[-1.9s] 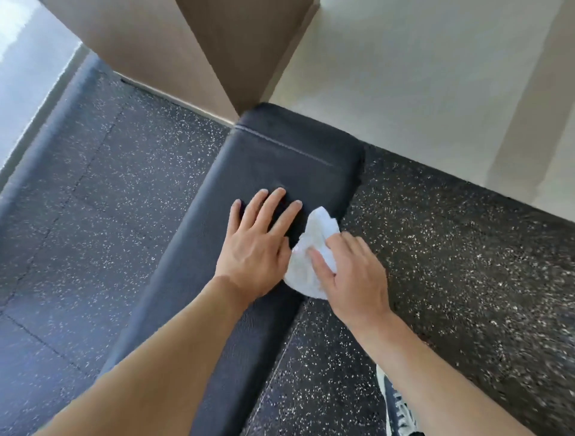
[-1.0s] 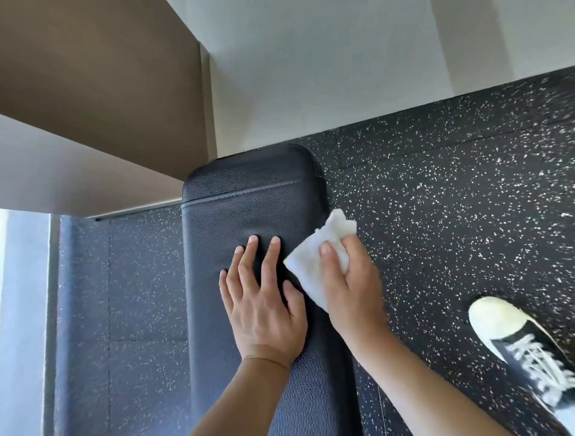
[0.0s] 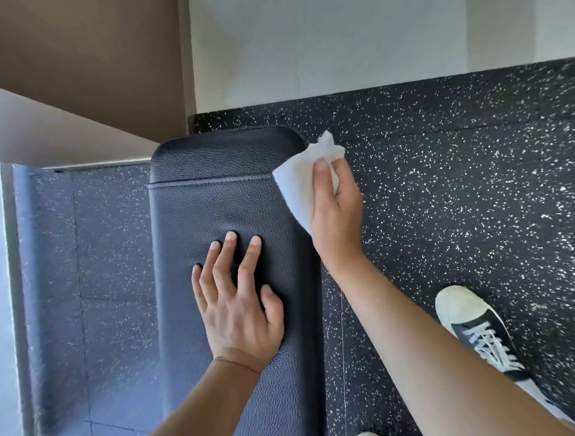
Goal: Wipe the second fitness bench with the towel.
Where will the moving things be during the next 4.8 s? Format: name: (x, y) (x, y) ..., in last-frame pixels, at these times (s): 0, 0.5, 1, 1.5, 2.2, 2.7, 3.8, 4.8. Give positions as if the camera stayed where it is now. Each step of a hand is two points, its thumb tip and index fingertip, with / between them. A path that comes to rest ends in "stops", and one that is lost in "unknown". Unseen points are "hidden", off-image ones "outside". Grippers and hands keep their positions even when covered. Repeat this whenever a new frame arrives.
white towel: (305, 180) (308, 304) outside (316, 415) outside outside outside (224, 426)
left hand: (264, 286)/(250, 238) (264, 284)/(253, 238) (263, 426)/(255, 382) outside outside outside outside outside
right hand: (322, 162)/(313, 181) (318, 292)/(311, 295) outside (331, 401)/(326, 423) outside outside outside (220, 432)/(243, 414)

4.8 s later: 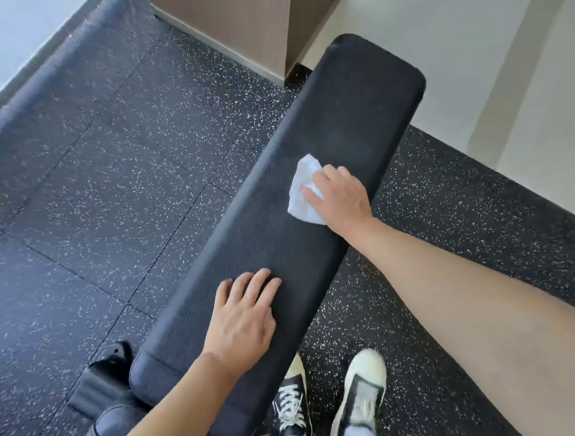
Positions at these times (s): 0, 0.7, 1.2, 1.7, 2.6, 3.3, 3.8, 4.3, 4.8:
white towel: (306, 190) (345, 86) (380, 95) (388, 84) (400, 59) (386, 51) (385, 54) (396, 68) (414, 68)
left hand: (265, 313)/(273, 283) (328, 139)/(326, 115) (342, 74)/(332, 50) (346, 77)/(333, 53) (343, 57)/(323, 54) (343, 61)/(324, 57) stops
right hand: (308, 187)/(323, 189) (350, 80)/(359, 88) (378, 86)/(388, 94) (388, 76)/(402, 86) (400, 44)/(403, 56) (384, 39)/(387, 52) (385, 37)/(386, 57) (395, 54)/(401, 73) (417, 64)/(423, 75)

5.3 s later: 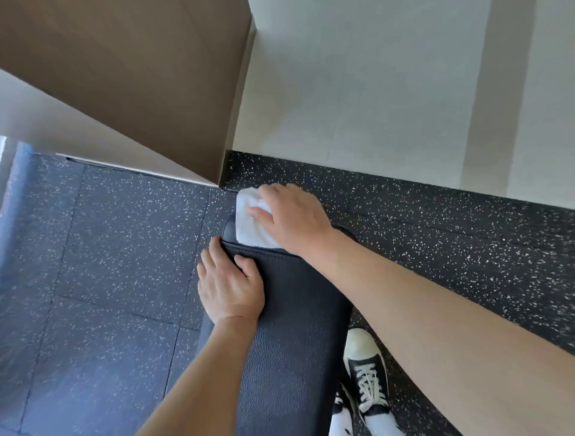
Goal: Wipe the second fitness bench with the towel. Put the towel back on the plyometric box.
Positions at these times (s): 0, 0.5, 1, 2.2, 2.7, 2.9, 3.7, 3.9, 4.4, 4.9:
white towel: (256, 219) (329, 222) hidden hidden hidden hidden hidden hidden hidden hidden
left hand: (239, 258)/(219, 242) (228, 261)/(201, 229) unknown
right hand: (255, 207)/(266, 197) (334, 211)/(347, 198) unknown

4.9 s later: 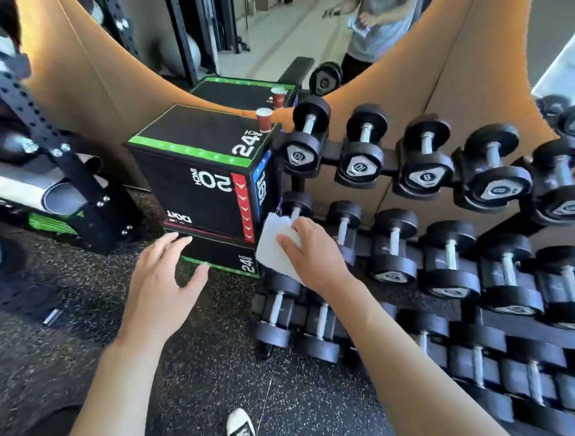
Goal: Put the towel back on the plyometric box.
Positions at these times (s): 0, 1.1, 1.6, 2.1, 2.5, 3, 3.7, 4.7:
white towel: (278, 246) (183, 139) (169, 120) (167, 120) (169, 131) (176, 134) (177, 128) (175, 136)
left hand: (202, 263)/(190, 239) (141, 142)/(137, 131) (133, 115)/(134, 111) (146, 112)/(150, 107) (157, 126)/(161, 124) (163, 137)/(172, 132) (166, 133)/(174, 129) (166, 141)/(178, 134)
right hand: (281, 234)/(294, 236) (183, 132)/(193, 134) (169, 115)/(177, 117) (167, 116)/(176, 120) (167, 129)/(178, 132) (189, 134)/(188, 137) (191, 128)/(190, 124) (179, 138)/(181, 134)

